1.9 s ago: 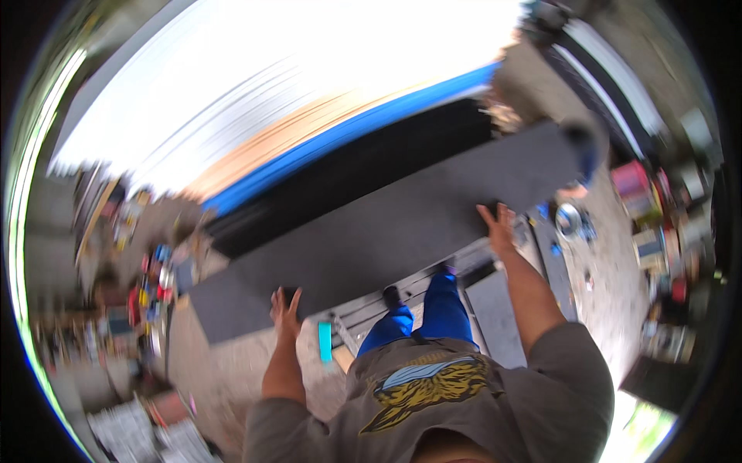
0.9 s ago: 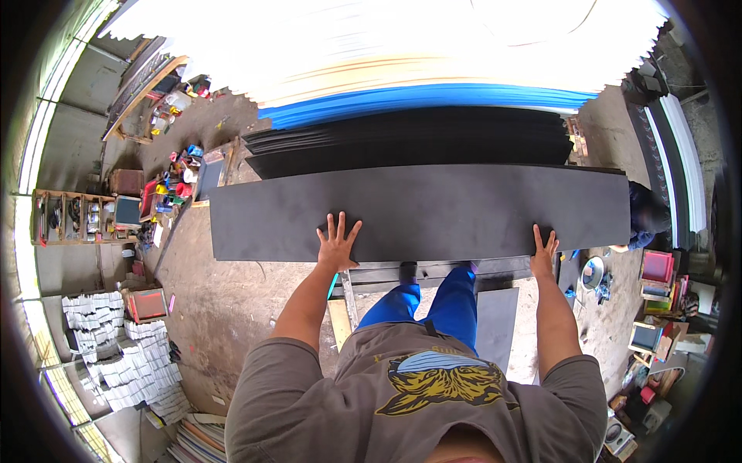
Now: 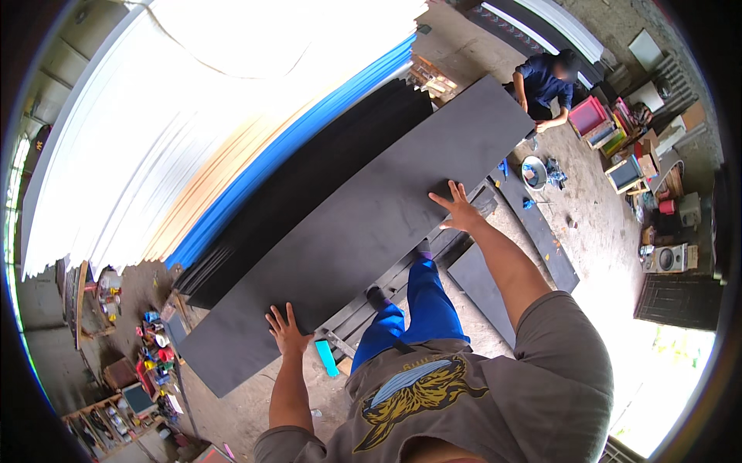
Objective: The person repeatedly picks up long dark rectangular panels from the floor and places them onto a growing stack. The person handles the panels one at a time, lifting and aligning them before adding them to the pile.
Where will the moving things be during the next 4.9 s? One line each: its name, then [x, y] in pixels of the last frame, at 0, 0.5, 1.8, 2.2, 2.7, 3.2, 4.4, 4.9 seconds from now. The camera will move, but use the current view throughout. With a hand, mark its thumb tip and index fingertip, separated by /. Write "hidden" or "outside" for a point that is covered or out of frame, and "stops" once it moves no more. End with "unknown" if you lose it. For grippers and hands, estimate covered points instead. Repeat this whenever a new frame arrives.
long dark grey panel: [365, 226] [359, 222] [401, 165] stops
long dark grey panel: [485, 295] [485, 295] [485, 295] [485, 295] [485, 295] [485, 295] [523, 340] [564, 345]
left hand: [313, 337]/[285, 304] [319, 327]/[286, 297] [485, 362]/[494, 343] [506, 374]/[513, 360] [509, 363]/[519, 347] [485, 344]/[496, 327] [498, 327]/[505, 322] [533, 345]/[546, 337]
right hand: [444, 227]/[428, 194] [434, 230]/[423, 193] [491, 367]/[506, 344] [511, 384]/[529, 366] [520, 379]/[534, 364] [505, 358]/[514, 345] [533, 368]/[532, 359] [565, 381]/[570, 368]

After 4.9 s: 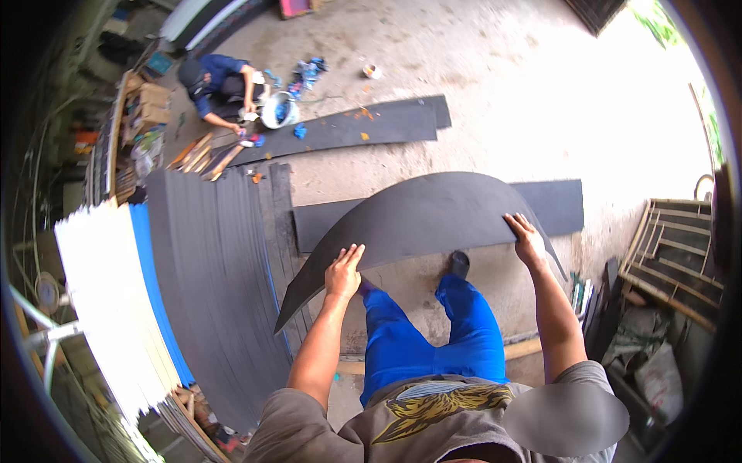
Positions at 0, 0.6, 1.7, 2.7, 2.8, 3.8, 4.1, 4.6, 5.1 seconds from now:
long dark grey panel: [429, 214] [270, 292] [171, 362] [192, 336] [197, 334] [183, 312] [183, 313] [182, 313] [175, 300]
left hand: [351, 267]/[361, 244] [239, 359]/[233, 346] [220, 428]/[209, 420] [233, 387]/[219, 378] [240, 384]/[224, 374] [250, 383]/[231, 374] [251, 382]/[232, 374] [249, 377]/[231, 372] [234, 355]/[220, 355]
right hand: [522, 237]/[507, 216] [464, 218]/[428, 208] [172, 249]/[160, 262] [193, 234]/[185, 248] [199, 232]/[189, 246] [200, 245]/[190, 254] [201, 246]/[189, 255] [205, 266]/[190, 255] [197, 276]/[189, 254]

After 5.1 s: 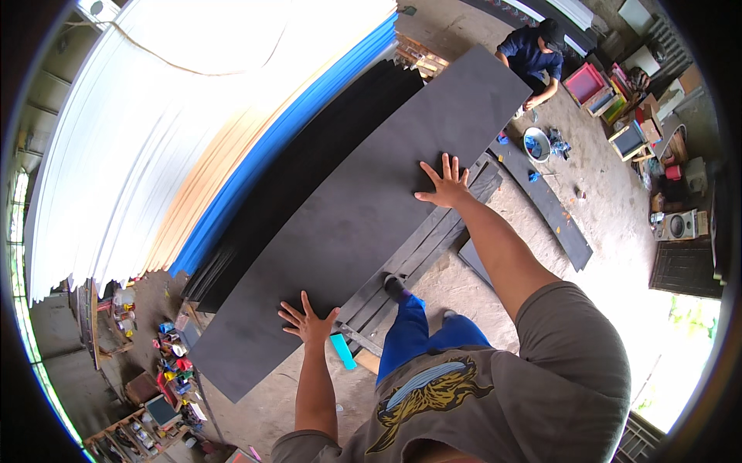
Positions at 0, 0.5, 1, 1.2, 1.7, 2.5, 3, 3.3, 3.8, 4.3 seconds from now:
long dark grey panel: [475, 260] [475, 260] [475, 260] [475, 260] [475, 260] [475, 260] [513, 306] [516, 317] [533, 323] [560, 328]
left hand: [339, 312]/[301, 293] [358, 296]/[331, 280] [502, 322]/[500, 306] [524, 342]/[524, 328] [537, 349]/[537, 339] [514, 331]/[519, 312] [504, 323]/[517, 306] [513, 316]/[524, 307] [524, 308]/[526, 305] [547, 331]/[560, 321]
right hand: [417, 196]/[424, 162] [431, 257]/[424, 231] [509, 330]/[517, 306] [532, 348]/[543, 327] [548, 364]/[560, 348] [529, 343]/[537, 328] [528, 333]/[533, 320] [545, 338]/[545, 328] [556, 359]/[555, 349] [584, 366]/[587, 353]

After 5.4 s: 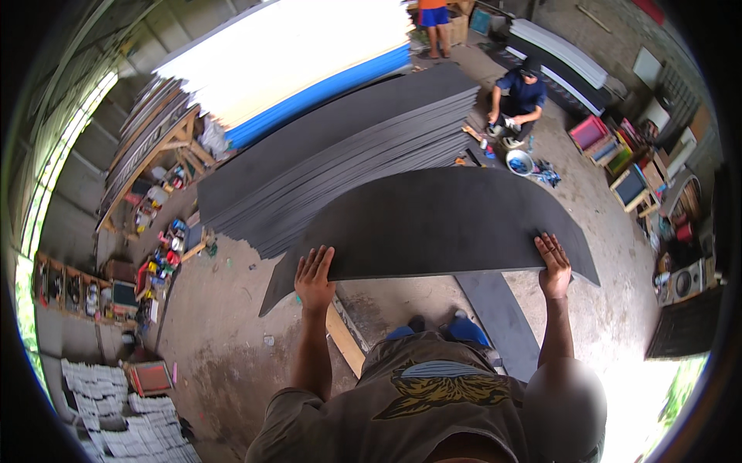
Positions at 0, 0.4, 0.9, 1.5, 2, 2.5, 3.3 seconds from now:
long dark grey panel: [431, 222] [381, 180] [329, 125] [305, 99] [339, 139] [351, 138] [329, 154]
left hand: [322, 271]/[330, 248] [271, 255]/[268, 232] [239, 208]/[239, 186] [235, 159]/[239, 142] [274, 198]/[280, 177] [283, 209]/[284, 183] [291, 200]/[290, 176]
right hand: [551, 261]/[538, 239] [521, 191]/[502, 169] [453, 108]/[433, 96] [411, 76]/[390, 68] [413, 127]/[396, 122] [415, 127]/[395, 122] [424, 129]/[404, 123]

